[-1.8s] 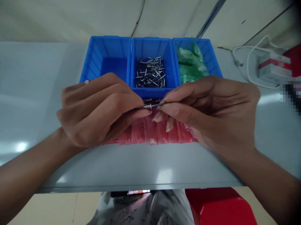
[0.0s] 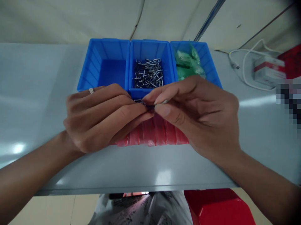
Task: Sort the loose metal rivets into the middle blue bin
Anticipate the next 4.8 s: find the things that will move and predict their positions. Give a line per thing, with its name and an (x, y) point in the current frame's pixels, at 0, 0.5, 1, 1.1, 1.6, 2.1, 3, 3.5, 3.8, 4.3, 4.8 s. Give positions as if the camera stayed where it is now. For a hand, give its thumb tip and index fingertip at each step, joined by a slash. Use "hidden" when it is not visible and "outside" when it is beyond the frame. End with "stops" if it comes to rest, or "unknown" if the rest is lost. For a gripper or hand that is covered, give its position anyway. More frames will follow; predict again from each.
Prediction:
silver metal rivet: hidden hidden hidden hidden hidden hidden (148, 106) (152, 96) hidden hidden hidden
left hand: (147, 127)/(147, 117) (140, 116)/(140, 105) (138, 114)/(137, 107) (137, 115)/(133, 110) (120, 111)/(121, 118) (125, 106)/(124, 114) (140, 109)/(138, 106) (133, 109)/(133, 97) (123, 95)/(130, 94) (125, 97)/(129, 95) (128, 102)/(131, 100)
right hand: (156, 105)/(157, 104) (153, 113)/(164, 107) (163, 105)/(170, 98) (162, 107)/(169, 100) (163, 107)/(149, 109) (159, 112)/(147, 105) (156, 106)/(163, 97) (165, 94)/(171, 87) (167, 99)/(157, 90) (165, 109)/(151, 108) (162, 110)/(150, 109)

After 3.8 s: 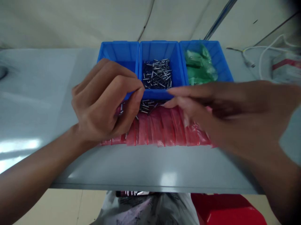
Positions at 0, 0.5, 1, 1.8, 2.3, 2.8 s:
silver metal rivet: hidden hidden hidden (168, 98) (164, 102) (162, 104)
left hand: (134, 94)/(142, 92) (135, 96)/(140, 93) (138, 100)/(141, 99) (148, 113)/(152, 106) (143, 106)/(191, 84) (151, 129)/(152, 103)
right hand: (179, 97)/(168, 87) (174, 109)/(159, 108) (171, 110)/(158, 108) (169, 102)/(183, 101) (172, 103)/(183, 96) (170, 115)/(185, 99)

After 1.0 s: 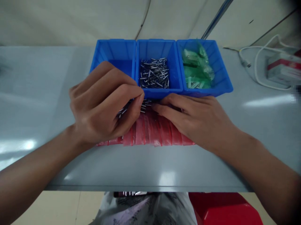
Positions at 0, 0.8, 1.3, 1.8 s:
silver metal rivet: hidden (164, 98) (160, 102) (158, 104)
left hand: (134, 100)/(137, 98) (145, 113)/(148, 106) (140, 106)/(186, 83) (148, 129)/(148, 103)
right hand: (168, 109)/(155, 108) (165, 102)/(179, 101) (168, 103)/(178, 96) (166, 115)/(180, 99)

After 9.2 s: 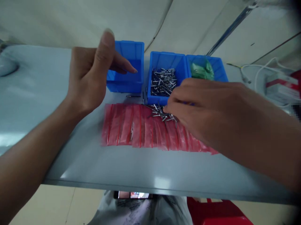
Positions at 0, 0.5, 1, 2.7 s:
left hand: (117, 30)/(136, 72) (131, 46)/(140, 77) (133, 66)/(132, 74) (129, 62)/(130, 77)
right hand: (182, 113)/(169, 114) (112, 123)/(132, 124) (123, 103)/(122, 110) (125, 101)/(119, 109)

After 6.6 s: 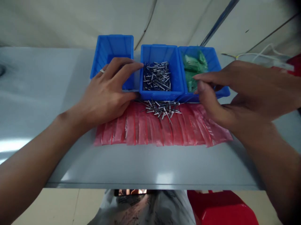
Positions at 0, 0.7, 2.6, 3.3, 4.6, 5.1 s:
empty blue plastic bin: (113, 59) (121, 66) (121, 59) stops
left hand: (132, 94)/(130, 96) (140, 98)/(147, 84) outside/(147, 205) (118, 192)/(127, 186) (159, 94)/(145, 86) (131, 186)/(130, 144)
right hand: (200, 90)/(192, 81) (179, 95)/(175, 91) (188, 98)/(180, 92) (184, 99)/(174, 101) (188, 90)/(196, 81) (192, 88)/(206, 76)

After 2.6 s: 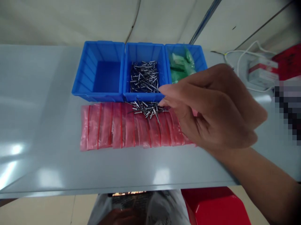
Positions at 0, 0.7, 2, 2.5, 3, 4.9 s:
silver metal rivet: hidden (156, 87) (153, 88) (151, 92) hidden hidden
left hand: (139, 224)/(140, 204) (111, 193)/(121, 186) (135, 97)/(128, 86) (113, 191)/(117, 146) (114, 198)/(119, 191) unknown
right hand: (169, 99)/(159, 94) (165, 100)/(155, 102) (167, 91)/(171, 82) (170, 89)/(178, 77) (171, 93)/(155, 86) (157, 107)/(149, 112)

